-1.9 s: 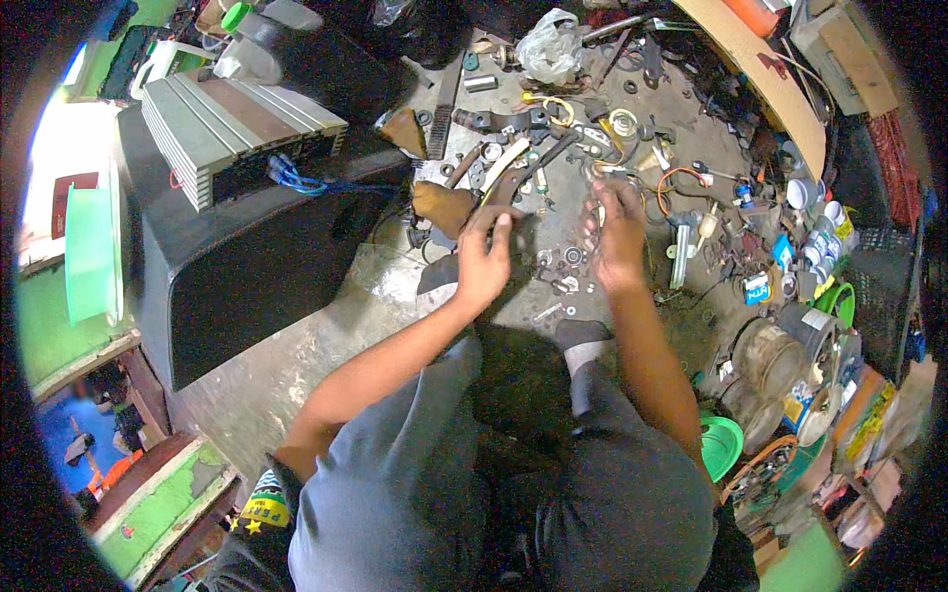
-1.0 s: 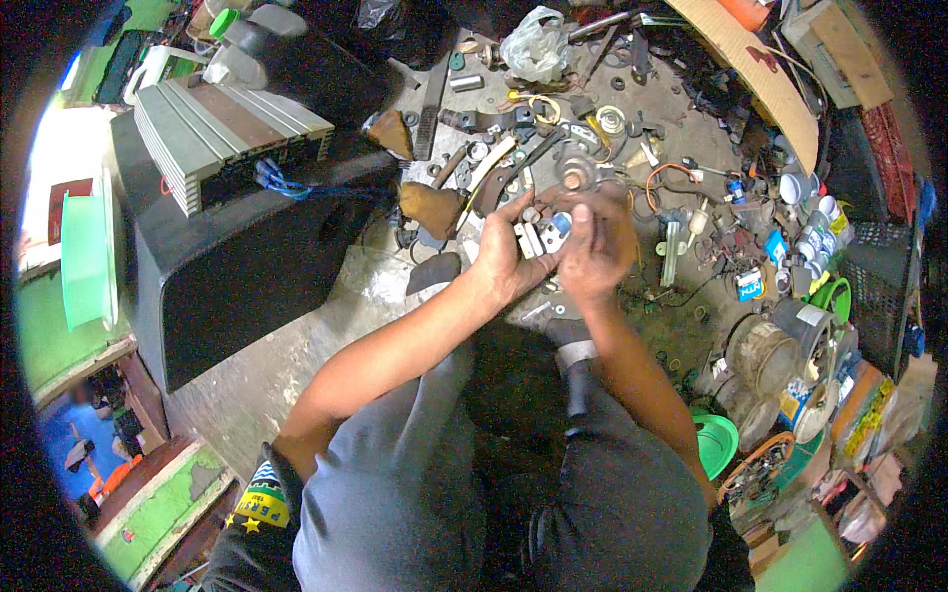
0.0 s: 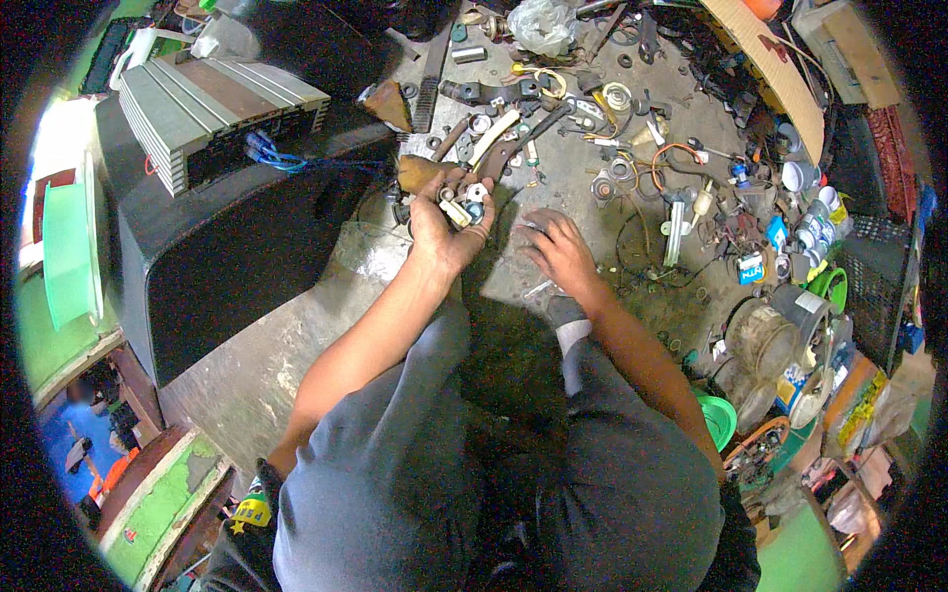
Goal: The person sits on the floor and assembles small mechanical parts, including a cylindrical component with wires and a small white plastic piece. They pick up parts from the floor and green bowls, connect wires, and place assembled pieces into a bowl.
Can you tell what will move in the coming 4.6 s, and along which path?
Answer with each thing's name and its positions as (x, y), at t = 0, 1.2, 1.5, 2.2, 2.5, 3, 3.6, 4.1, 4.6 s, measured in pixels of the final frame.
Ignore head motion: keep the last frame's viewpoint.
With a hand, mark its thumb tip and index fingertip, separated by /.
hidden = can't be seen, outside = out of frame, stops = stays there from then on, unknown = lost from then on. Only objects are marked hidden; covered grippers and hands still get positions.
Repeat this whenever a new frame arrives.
handful of small metal and plastic parts: (462, 204) (471, 209) (494, 210) (469, 193) (462, 191) (468, 195) (471, 195) (493, 203) (452, 184)
left hand: (445, 176)/(461, 169) (450, 179)/(469, 174) (471, 181)/(497, 177) (446, 164)/(468, 159) (437, 162)/(465, 154) (447, 166)/(467, 158) (449, 168)/(471, 161) (477, 171)/(501, 165) (430, 165)/(459, 138)
right hand: (526, 253)/(522, 228) (588, 176)/(586, 193) (604, 172)/(595, 192) (580, 196)/(571, 181) (542, 243)/(525, 219) (559, 228)/(558, 213) (563, 213)/(553, 192) (514, 201)/(513, 184) (606, 218)/(608, 201)

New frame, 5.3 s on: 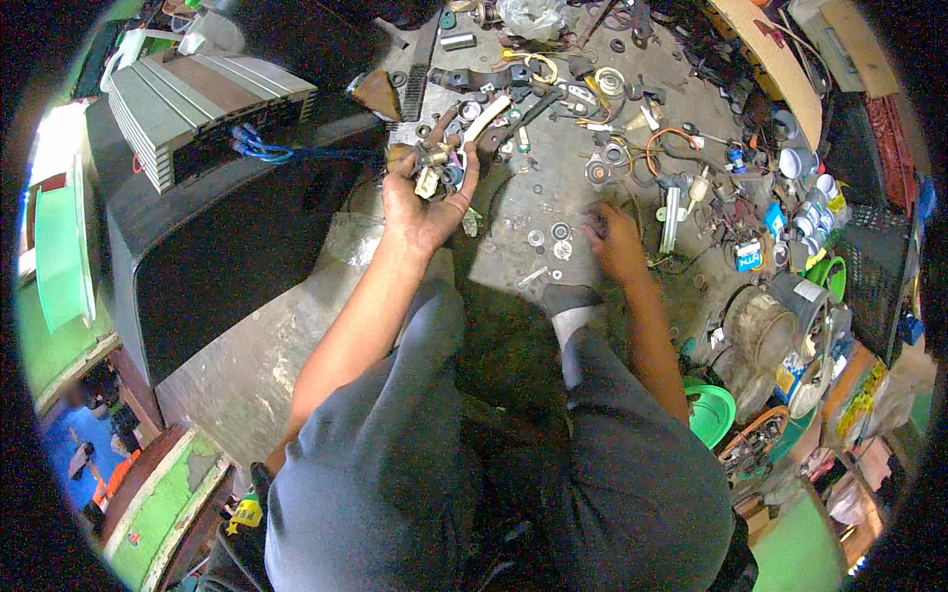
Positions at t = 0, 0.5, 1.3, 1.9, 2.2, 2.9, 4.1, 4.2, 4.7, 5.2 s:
handful of small metal and plastic parts: (438, 172) (441, 174) (453, 181) (466, 186) (485, 197) (435, 197) (437, 199) (438, 199) (443, 198) (453, 204)
left hand: (417, 154)/(443, 128) (424, 154)/(426, 139) (434, 162)/(455, 141) (450, 166)/(476, 149) (469, 171)/(495, 163) (414, 177)/(438, 160) (419, 178)/(435, 165) (414, 180)/(437, 163) (418, 174)/(445, 158) (441, 175)/(468, 165)
right hand: (589, 231)/(594, 211) (575, 233)/(577, 222) (591, 227)/(597, 209) (539, 212)/(543, 189) (522, 199)/(525, 182) (506, 168)/(517, 139) (533, 183)/(533, 167) (533, 183)/(534, 165) (531, 189)/(524, 165) (461, 221)/(461, 202)

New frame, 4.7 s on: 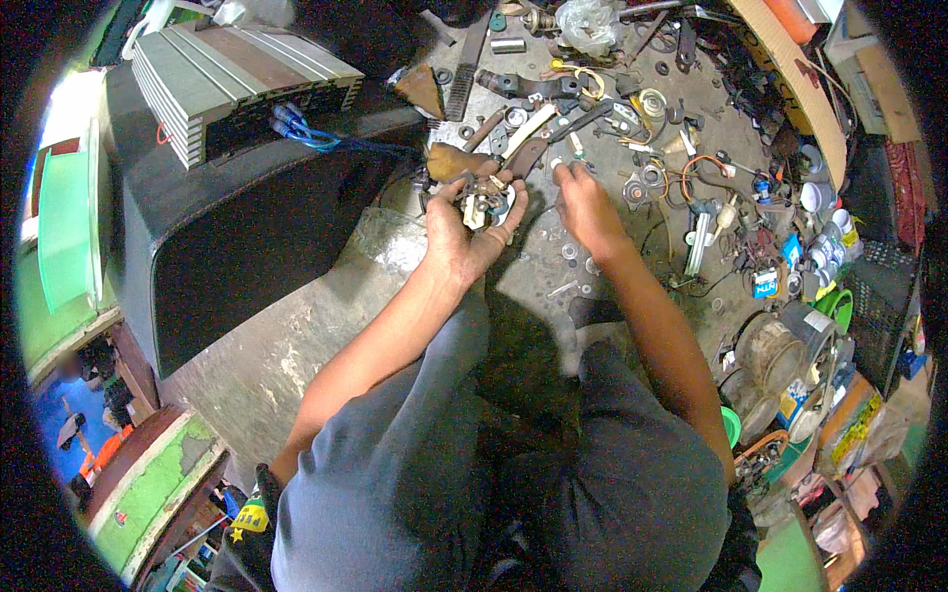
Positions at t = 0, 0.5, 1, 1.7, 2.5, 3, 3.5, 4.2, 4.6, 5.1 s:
handful of small metal and plastic parts: (486, 203) (495, 210) (490, 210) (494, 208) (592, 214) (736, 536) (830, 510) (791, 583) (788, 589) (768, 521)
thin metal rod: hidden hidden hidden (617, 190) (817, 391) hidden hidden (751, 488) hidden hidden
left hand: (462, 176)/(492, 162) (485, 179)/(515, 172) (471, 180)/(497, 168) (474, 180)/(504, 169) (606, 144)/(652, 171) (812, 528)/(841, 530) (865, 490)/(863, 517) (817, 577)/(809, 587) (809, 586)/outside (790, 510)/(787, 521)
right hand: (567, 202)/(562, 176) (508, 230)/(510, 210) (549, 180)/(562, 162) (599, 188)/(601, 181) (847, 421)/(851, 393) unknown

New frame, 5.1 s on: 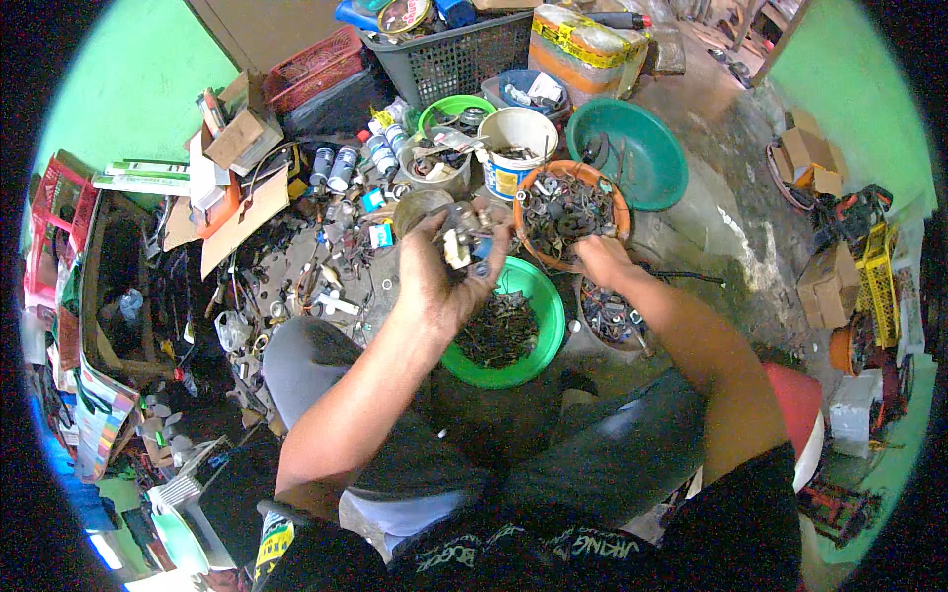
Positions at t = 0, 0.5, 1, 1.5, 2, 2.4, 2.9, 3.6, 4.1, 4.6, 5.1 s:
handful of small metal and plastic parts: (467, 241) (494, 222) (485, 215) (468, 211) (470, 210) (473, 211) (475, 211) (466, 216) (470, 240) (517, 262) (544, 284)
left hand: (443, 213)/(476, 200) (472, 194)/(507, 177) (465, 187)/(504, 164) (438, 190)/(478, 170) (441, 190)/(480, 163) (442, 192)/(478, 165) (448, 195)/(480, 168) (437, 199)/(470, 180) (443, 221)/(474, 205) (501, 224)/(535, 233) (538, 242)/(564, 256)
right hand: (577, 268)/(579, 258) (551, 206)/(540, 191) (500, 244)/(488, 218) (480, 240)/(477, 222) (485, 242)/(476, 220) (485, 246)/(474, 221) (486, 243)/(481, 225) (525, 244)/(524, 232) (530, 317)/(537, 309) (610, 251)/(610, 245) (552, 264)/(553, 246)

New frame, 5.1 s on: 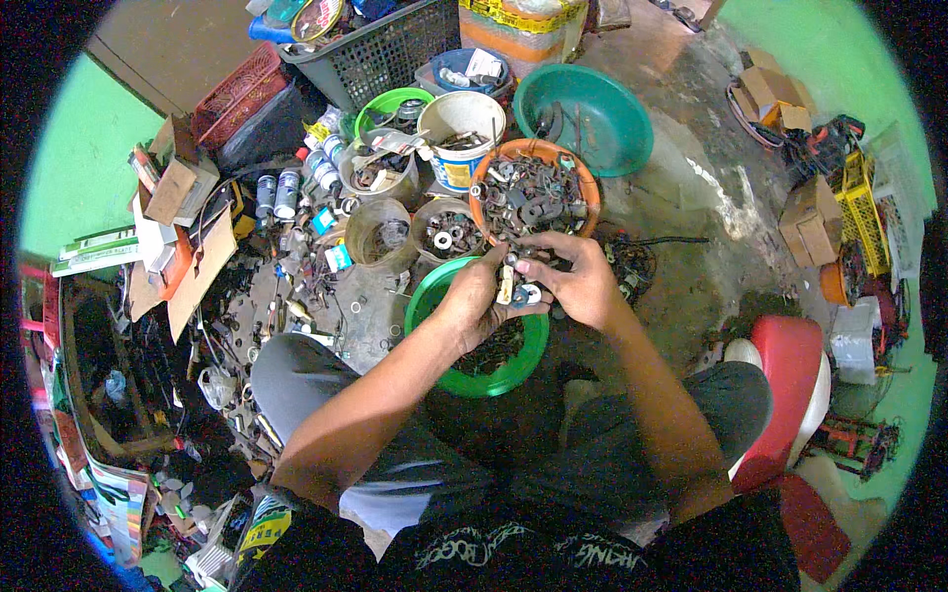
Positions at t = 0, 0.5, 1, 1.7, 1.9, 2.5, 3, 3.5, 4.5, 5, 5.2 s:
handful of small metal and plastic parts: (517, 287) (519, 282) (524, 283) (521, 281) (518, 281) (522, 281) (517, 280) (514, 276) (509, 278) (428, 280) (402, 290)
left hand: (502, 242)/(533, 251) (512, 239)/(537, 242) (522, 243)/(549, 251) (523, 243)/(548, 249) (520, 242)/(545, 248) (521, 243)/(547, 249) (517, 243)/(543, 247) (511, 240)/(542, 237) (506, 246)/(529, 243) (412, 252)/(440, 240) (385, 264)/(411, 249)
right hand: (521, 267)/(519, 245) (543, 245)/(541, 234) (618, 230)/(622, 224) (622, 268)/(633, 263) (612, 271)/(629, 263) (614, 275)/(629, 268) (603, 300)/(617, 288) (572, 240)/(570, 228) (534, 248)/(536, 241) (513, 273)/(511, 258) (503, 301)/(507, 286)

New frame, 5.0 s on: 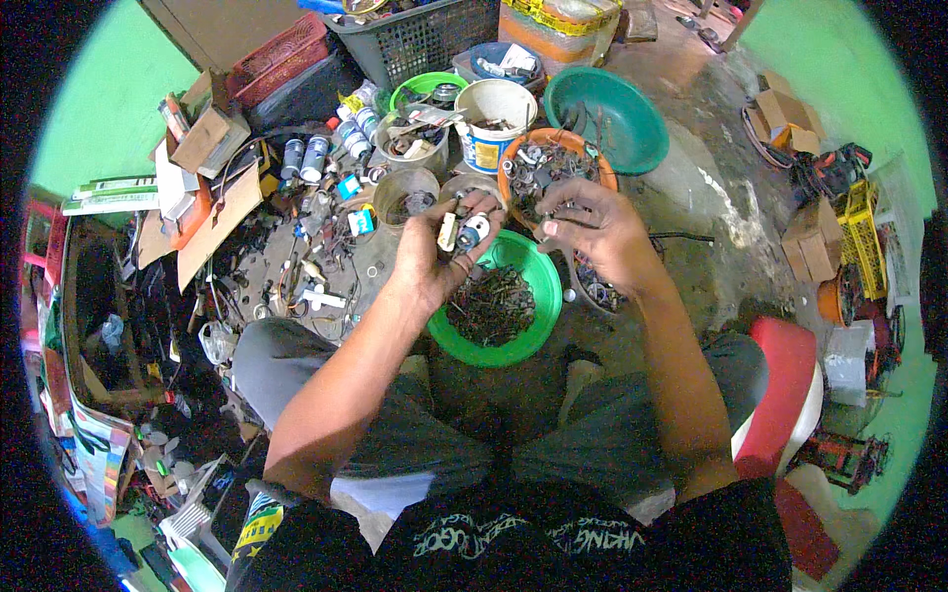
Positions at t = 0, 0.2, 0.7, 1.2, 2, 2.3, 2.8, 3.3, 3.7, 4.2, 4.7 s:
handful of small metal and plastic parts: (462, 232) (436, 240) (465, 268) (487, 264) (491, 264) (490, 263) (493, 264) (498, 268) (481, 258) (483, 257) (493, 262)
left hand: (451, 204)/(478, 197) (424, 212)/(449, 203) (449, 236)/(473, 228) (473, 230)/(505, 213) (473, 227)/(510, 210) (475, 224)/(510, 206) (478, 224)/(515, 203) (479, 226)/(517, 205) (463, 230)/(494, 211) (460, 236)/(491, 216) (472, 230)/(510, 212)
right hand: (547, 225)/(546, 213) (532, 255)/(536, 243) (533, 234)/(532, 225) (535, 242)/(529, 231) (531, 256)/(516, 242) (527, 261)/(515, 246) (534, 254)/(522, 232) (531, 245)/(527, 229) (548, 227)/(544, 215) (529, 262)/(523, 245) (508, 274)/(499, 248)

